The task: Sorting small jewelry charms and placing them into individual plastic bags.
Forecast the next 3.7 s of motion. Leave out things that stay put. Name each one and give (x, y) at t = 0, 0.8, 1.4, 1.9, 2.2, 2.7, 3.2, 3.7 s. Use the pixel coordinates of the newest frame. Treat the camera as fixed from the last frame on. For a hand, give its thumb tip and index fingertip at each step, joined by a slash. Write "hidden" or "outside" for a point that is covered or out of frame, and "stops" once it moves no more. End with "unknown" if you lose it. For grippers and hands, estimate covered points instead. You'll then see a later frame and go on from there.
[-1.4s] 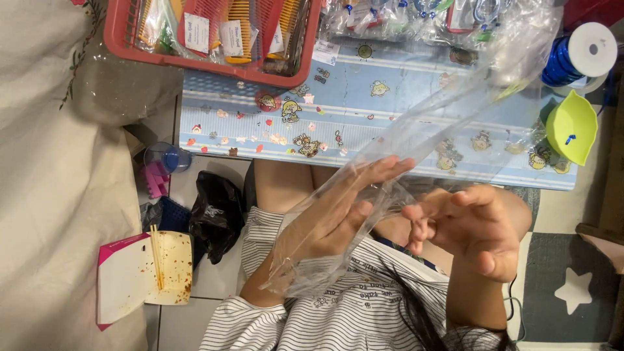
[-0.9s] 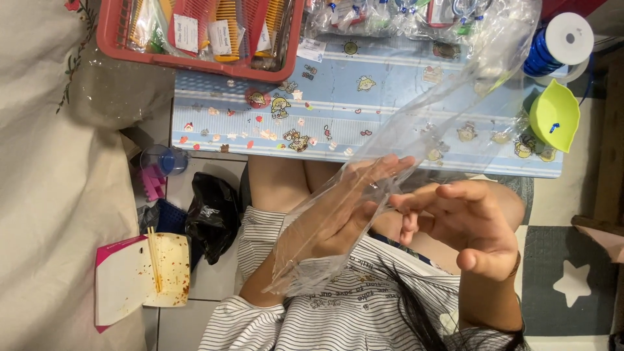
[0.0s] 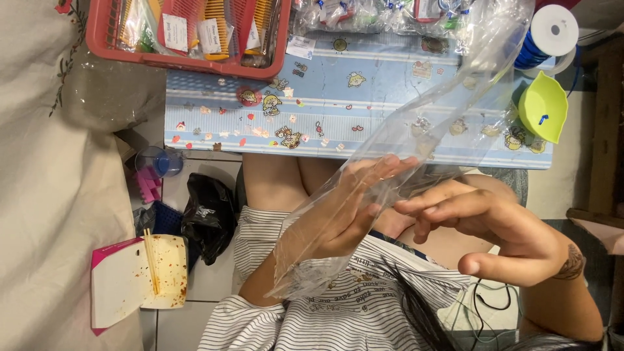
long clear plastic bag: (409, 144) (414, 148) (418, 151) (422, 152) (418, 148) (426, 158) (416, 150) (399, 145)
left hand: (376, 208)/(397, 161) (385, 212)/(405, 169) (388, 215)/(407, 172) (389, 216)/(409, 172) (387, 215)/(404, 171) (380, 216)/(403, 171) (340, 192)/(362, 142) (349, 243)/(359, 195)
right hand: (464, 263)/(430, 216) (460, 249)/(417, 198) (455, 245)/(416, 196) (443, 248)/(409, 196) (464, 270)/(419, 216) (430, 278)/(398, 221) (416, 251)/(400, 201) (417, 241)/(398, 201)

